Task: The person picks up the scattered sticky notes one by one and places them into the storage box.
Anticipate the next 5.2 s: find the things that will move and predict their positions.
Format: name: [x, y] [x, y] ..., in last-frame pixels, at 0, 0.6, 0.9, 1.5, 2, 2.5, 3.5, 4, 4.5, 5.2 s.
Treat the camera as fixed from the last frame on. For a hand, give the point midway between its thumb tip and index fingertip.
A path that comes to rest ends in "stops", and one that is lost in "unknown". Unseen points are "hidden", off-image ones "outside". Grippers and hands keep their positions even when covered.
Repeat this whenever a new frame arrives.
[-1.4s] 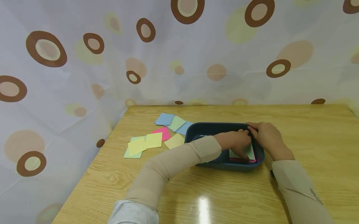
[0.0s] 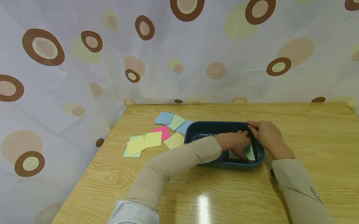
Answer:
pale yellow sticky note pad: [174, 141] [174, 141] [174, 141] [174, 141] [174, 141] [174, 141] [175, 143] [174, 139] [178, 123] [216, 127]
left hand: [249, 150] [245, 149] [237, 144] [201, 119] [173, 128] [178, 137] [183, 141] [180, 137] [185, 120] [221, 125]

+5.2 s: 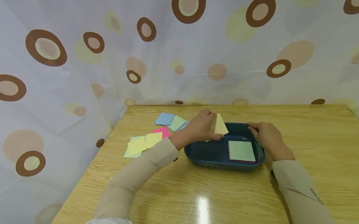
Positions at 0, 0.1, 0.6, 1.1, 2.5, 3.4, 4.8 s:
pale yellow sticky note pad: [217, 128] [222, 130] [239, 146] [243, 150] stops
left hand: [222, 126] [227, 129] [245, 146] [249, 149] [250, 149] [242, 141] [172, 112]

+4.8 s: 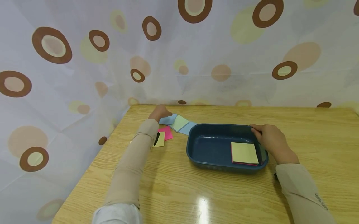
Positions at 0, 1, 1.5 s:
left hand: [174, 112] [177, 121] [177, 122]

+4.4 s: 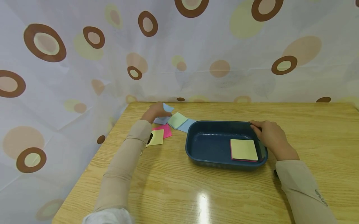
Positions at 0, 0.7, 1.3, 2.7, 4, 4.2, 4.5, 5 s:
blue sticky note pad: [165, 111] [215, 116] [240, 143] [246, 149] stops
left hand: [172, 114] [217, 117] [244, 144] [250, 150] [249, 151] [249, 150] [249, 149] [246, 145]

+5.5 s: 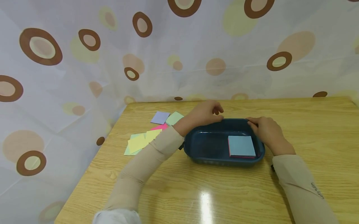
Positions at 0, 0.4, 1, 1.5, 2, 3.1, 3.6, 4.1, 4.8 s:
lavender sticky note pad: [160, 118] [160, 118] [160, 118] [160, 118] [162, 117] [162, 120] [160, 121] [153, 117] [157, 103]
left hand: [225, 116] [194, 106] [164, 114] [162, 116] [166, 117] [168, 118] [166, 117] [161, 112] [163, 102]

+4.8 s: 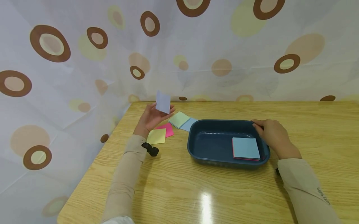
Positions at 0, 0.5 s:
lavender sticky note pad: [163, 102] [185, 99]
left hand: [169, 102] [190, 99]

